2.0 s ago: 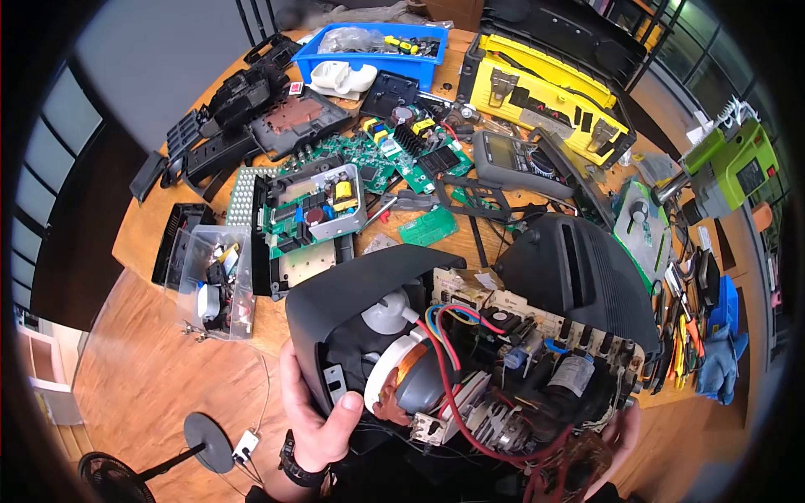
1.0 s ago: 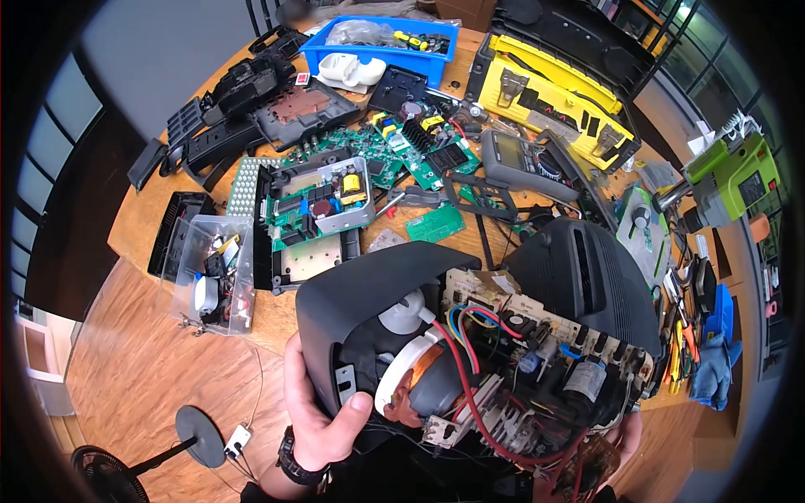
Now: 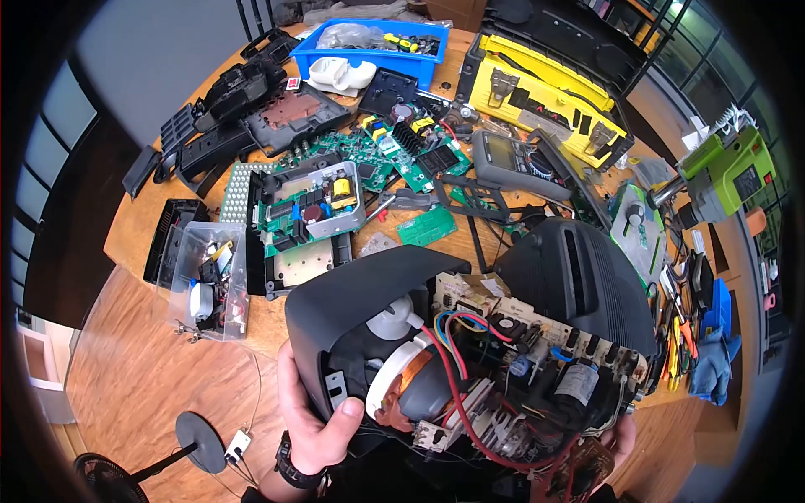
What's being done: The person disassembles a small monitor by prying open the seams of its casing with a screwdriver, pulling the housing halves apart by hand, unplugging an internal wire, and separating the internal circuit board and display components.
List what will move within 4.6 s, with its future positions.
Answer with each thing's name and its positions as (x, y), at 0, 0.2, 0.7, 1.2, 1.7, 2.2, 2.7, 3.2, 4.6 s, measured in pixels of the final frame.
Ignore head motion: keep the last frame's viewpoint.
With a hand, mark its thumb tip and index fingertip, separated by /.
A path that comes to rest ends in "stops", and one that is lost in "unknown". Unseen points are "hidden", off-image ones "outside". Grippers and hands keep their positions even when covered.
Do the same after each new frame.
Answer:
left hand: (356, 402)/(302, 329) (357, 402)/(302, 329) (354, 402)/(299, 329) (356, 402)/(301, 330) (355, 402)/(299, 329) (356, 394)/(306, 326) (353, 378)/(313, 312) (350, 381)/(308, 312) (341, 358)/(312, 305)
right hand: (586, 500)/(612, 412) outside/(610, 420) outside/(615, 415) outside/(615, 402) outside/(621, 402) outside/(616, 401) (585, 461)/(626, 381) (549, 483)/(618, 373) (588, 431)/(621, 368)

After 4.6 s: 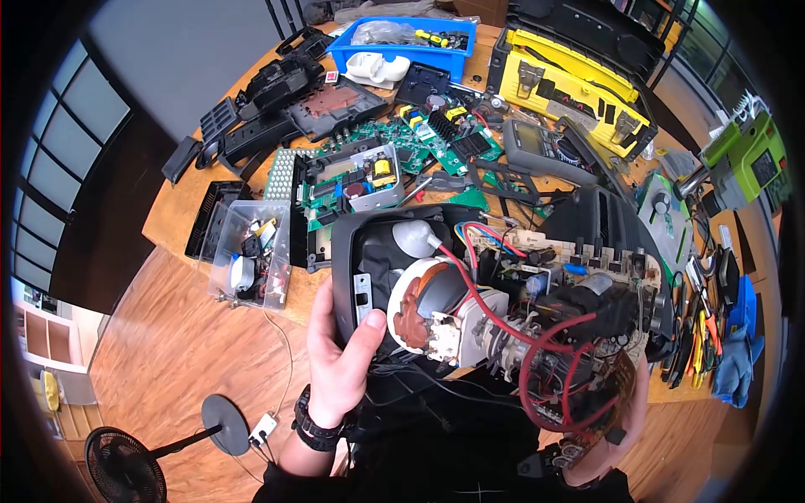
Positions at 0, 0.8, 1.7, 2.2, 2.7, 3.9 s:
left hand: (378, 314)/(352, 267) (375, 303)/(360, 269) (376, 303)/(352, 263) (375, 311)/(350, 264) (318, 317)/(340, 265) (347, 368)/(338, 369)
right hand: (611, 399)/(643, 337) (636, 397)/(640, 338) (629, 386)/(633, 339) (633, 372)/(623, 363) (559, 444)/(616, 353) (547, 458)/(610, 382)

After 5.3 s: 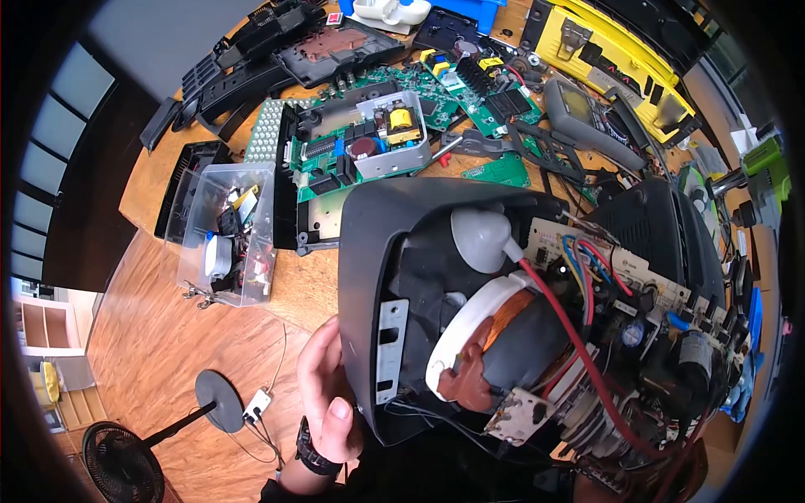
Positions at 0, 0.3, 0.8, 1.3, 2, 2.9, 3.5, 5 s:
small CRT monitor front housing with tube and circuit board: (541, 337) (543, 335) (545, 323) (544, 323) (544, 323) (543, 321) (540, 321) (534, 321)
left hand: (344, 408)/(328, 313) (345, 411)/(329, 316) (357, 415)/(332, 356) (359, 392)/(344, 384) (351, 405)/(330, 375) (287, 414)/(277, 376) (400, 449)/(297, 391) (424, 415)/(335, 385)

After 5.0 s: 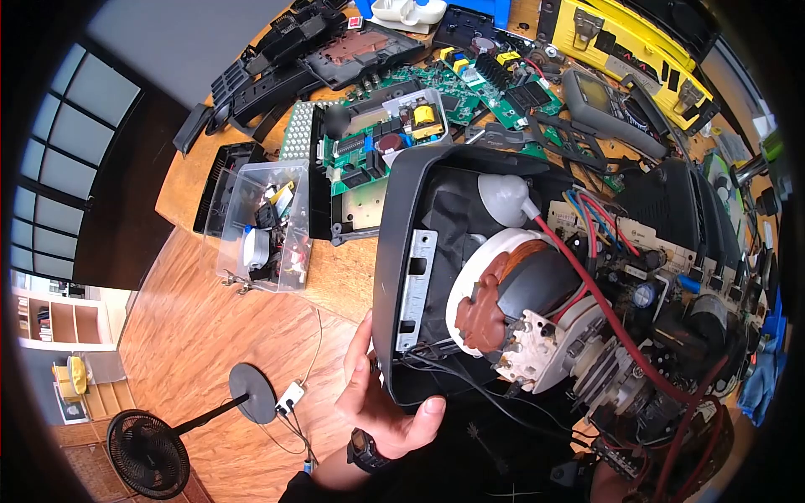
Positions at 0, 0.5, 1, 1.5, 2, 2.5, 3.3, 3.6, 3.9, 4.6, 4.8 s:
small CRT monitor front housing with tube and circuit board: (553, 303) (557, 302) (559, 300) (555, 299) (546, 289) (544, 286) (546, 285) (560, 284) (547, 289) (542, 308) (555, 300)
left hand: (446, 395)/(362, 361) (446, 406)/(357, 350) (389, 387)/(353, 276) (409, 376)/(361, 275) (399, 350)/(362, 270) (398, 347)/(362, 270) (397, 343)/(364, 267) (404, 328)/(373, 255) (409, 310)/(384, 251) (408, 309)/(394, 268) (415, 301)/(399, 252)

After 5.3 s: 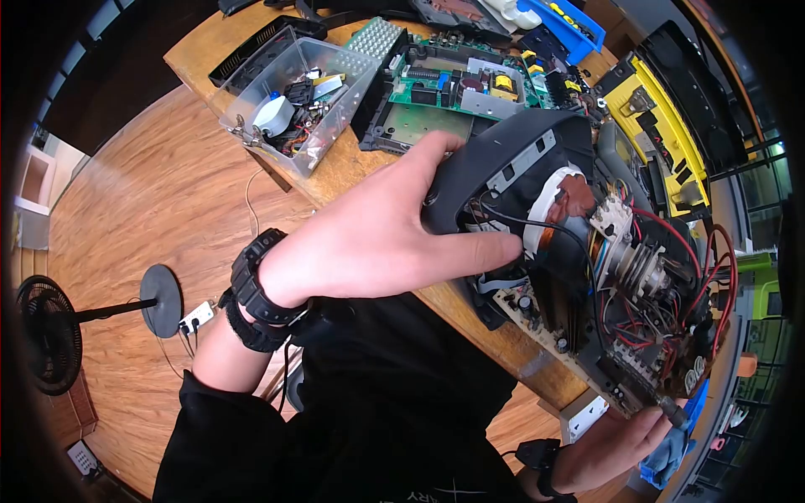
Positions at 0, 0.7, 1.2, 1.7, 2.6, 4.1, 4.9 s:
small CRT monitor front housing with tube and circuit board: (584, 259) (578, 254) (575, 251) (587, 251) (583, 244) (550, 274) (450, 230)
left hand: (492, 250)/(470, 164) (455, 233)/(470, 152) (446, 238)/(455, 148) (447, 261)/(442, 155) (472, 277)/(428, 147) (440, 301)/(386, 190) (375, 242)/(341, 159)
right hand: (661, 406)/(677, 380) (655, 411)/(663, 390) (653, 405)/(670, 379) (620, 399)/(653, 365) (597, 396)/(628, 382) (602, 380)/(644, 334) (635, 409)/(661, 343)

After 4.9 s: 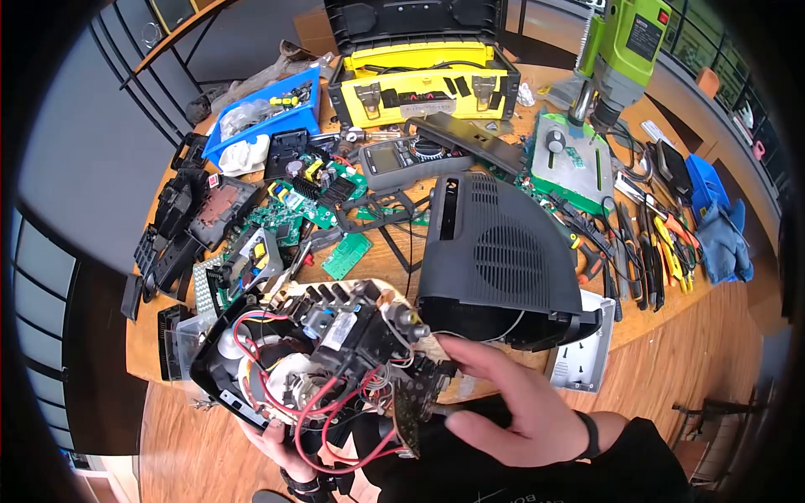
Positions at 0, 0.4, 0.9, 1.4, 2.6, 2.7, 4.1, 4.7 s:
small CRT monitor front housing with tube and circuit board: (321, 365) (316, 365) (308, 364) (283, 349) (299, 344) (301, 344) stops
left hand: (275, 417)/(242, 383) (275, 427)/(248, 394) (257, 424)/(247, 392) (239, 423)/(251, 379) (252, 409)/(260, 385) (253, 413)/(262, 391) (248, 419)/(262, 401) (245, 420)/(260, 396)
right hand: (455, 422)/(451, 343) (571, 346)/(600, 260) (546, 325)/(576, 230) (558, 294)/(578, 225) (563, 276)/(572, 211) (560, 272)/(568, 209) (548, 291)/(566, 217) (555, 283)/(580, 223)

